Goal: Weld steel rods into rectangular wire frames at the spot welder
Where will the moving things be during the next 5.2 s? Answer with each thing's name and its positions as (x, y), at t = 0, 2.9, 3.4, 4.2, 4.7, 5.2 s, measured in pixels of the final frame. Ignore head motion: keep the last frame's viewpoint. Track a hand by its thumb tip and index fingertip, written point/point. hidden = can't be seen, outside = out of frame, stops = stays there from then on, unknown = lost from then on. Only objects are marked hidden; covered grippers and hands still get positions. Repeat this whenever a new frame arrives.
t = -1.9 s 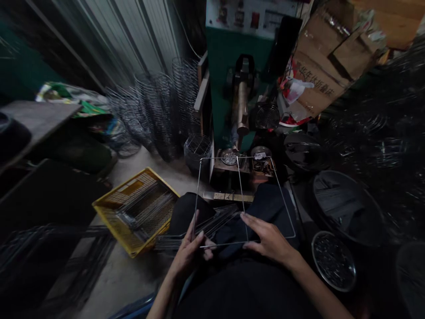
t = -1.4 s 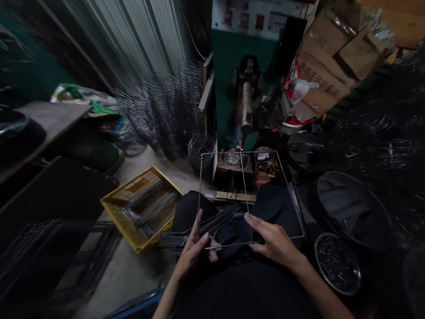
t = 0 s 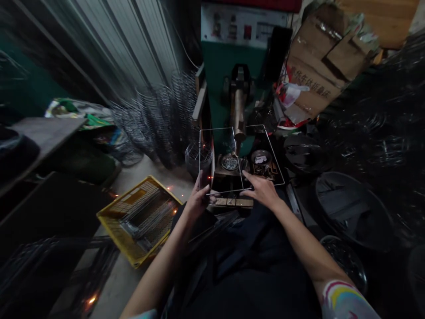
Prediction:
rectangular wire frame: (239, 159) hidden (244, 180) (232, 172) (233, 166) (233, 162)
small metal piece: hidden (340, 250) (285, 186) (234, 169) (236, 164) (237, 159)
right hand: (243, 193)/(243, 171) (341, 249)/(338, 249) (287, 190)/(284, 196) (234, 167)/(236, 174) (235, 163)/(236, 169) (236, 159)/(238, 165)

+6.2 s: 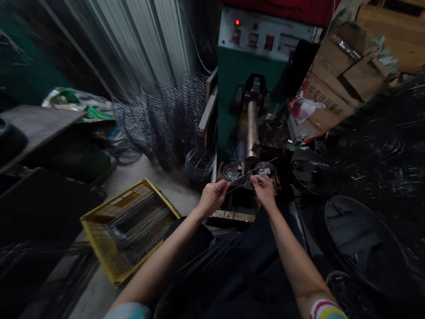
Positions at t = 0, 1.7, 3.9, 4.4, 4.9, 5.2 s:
rectangular wire frame: (246, 179) outside hidden hidden hidden hidden
rectangular wire frame: hidden hidden (218, 232) (208, 252) (221, 237) (239, 237)
straight steel rod: hidden hidden hidden hidden (365, 246) (327, 224)
left hand: (229, 186)/(225, 194) (90, 286)/(91, 285) (168, 286)/(157, 255) outside/(141, 280) (166, 304)/(160, 266) (191, 293)/(181, 255)
right hand: (252, 177)/(250, 182) (231, 248)/(231, 246) unknown

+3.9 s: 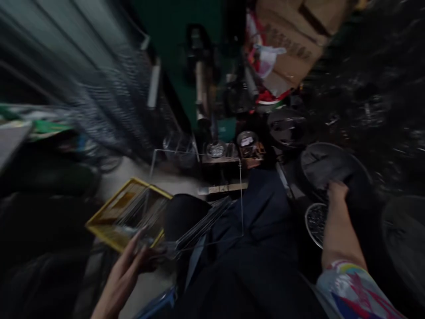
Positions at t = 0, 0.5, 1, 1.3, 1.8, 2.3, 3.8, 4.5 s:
rectangular wire frame: (196, 199) (194, 218) (203, 204) (217, 198) (221, 198) (222, 198) (220, 193) (219, 191)
straight steel rod: hidden hidden (326, 176) (284, 165) (231, 196) (246, 196) (221, 192) (221, 190)
left hand: (150, 246)/(142, 230) (146, 274)/(140, 252) (161, 259)/(154, 239) (178, 246)/(168, 225) (184, 242)/(176, 221) (186, 240)/(179, 219) (186, 246)/(176, 221) (184, 248)/(174, 221)

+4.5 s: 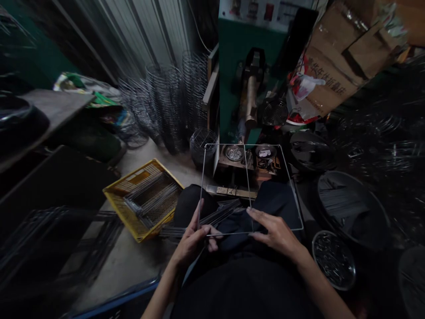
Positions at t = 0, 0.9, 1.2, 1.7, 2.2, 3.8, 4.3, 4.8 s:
rectangular wire frame: (248, 187) (243, 135) (240, 122) (238, 122) (239, 122) (255, 172) stops
straight steel rod: (249, 187) (243, 135) (240, 122) (238, 122) (239, 122) hidden hidden hidden
small metal piece: hidden hidden hidden hidden hidden hidden (344, 253) (333, 235)
left hand: (209, 227)/(201, 203) (215, 163)/(207, 149) (214, 148)/(206, 136) (213, 145)/(205, 134) (213, 144)/(206, 134) (245, 175)/(241, 176) unknown
right hand: (253, 235)/(247, 210) (249, 165)/(251, 150) (250, 148)/(251, 138) (249, 146)/(250, 136) (267, 138)/(271, 132) (328, 243)/(328, 241) (348, 245)/(349, 249) (336, 229)/(338, 233)

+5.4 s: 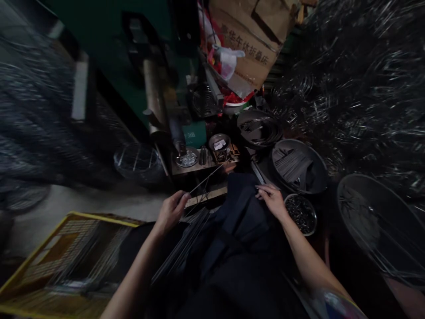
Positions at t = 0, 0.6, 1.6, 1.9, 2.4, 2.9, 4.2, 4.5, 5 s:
rectangular wire frame: (205, 185) (196, 180) (166, 176) (161, 174) (156, 169) (153, 168) (165, 159) (147, 194) outside
small metal piece: (257, 188) (231, 180) (178, 174) (177, 171) (176, 167) (175, 163) (186, 158) hidden hidden
left hand: (190, 196)/(189, 202) (188, 183)/(188, 190) (156, 205)/(163, 205) (156, 202)/(162, 202) (155, 199)/(162, 200) (155, 196)/(161, 197) (159, 181)/(165, 182) (159, 201)/(164, 203) outside
right hand: (259, 191)/(255, 187) (234, 182)/(234, 184) (178, 171)/(182, 175) (176, 169)/(181, 172) (175, 166)/(181, 167) (174, 164)/(180, 165) (184, 158)/(189, 164) (189, 204)/(196, 208) (189, 233)/(193, 232)

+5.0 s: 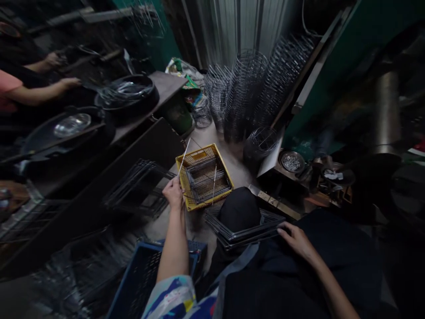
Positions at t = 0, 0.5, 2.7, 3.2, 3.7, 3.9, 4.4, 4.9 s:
rectangular wire frame: (198, 170) (145, 187) hidden hidden hidden hidden hidden hidden
rectangular wire frame: hidden hidden hidden (321, 247) (305, 223) (311, 223) (314, 233) (322, 239)
straight steel rod: hidden hidden hidden hidden outside outside (355, 237) (341, 235)
left hand: (177, 177)/(181, 177) (191, 198)/(191, 198) unknown

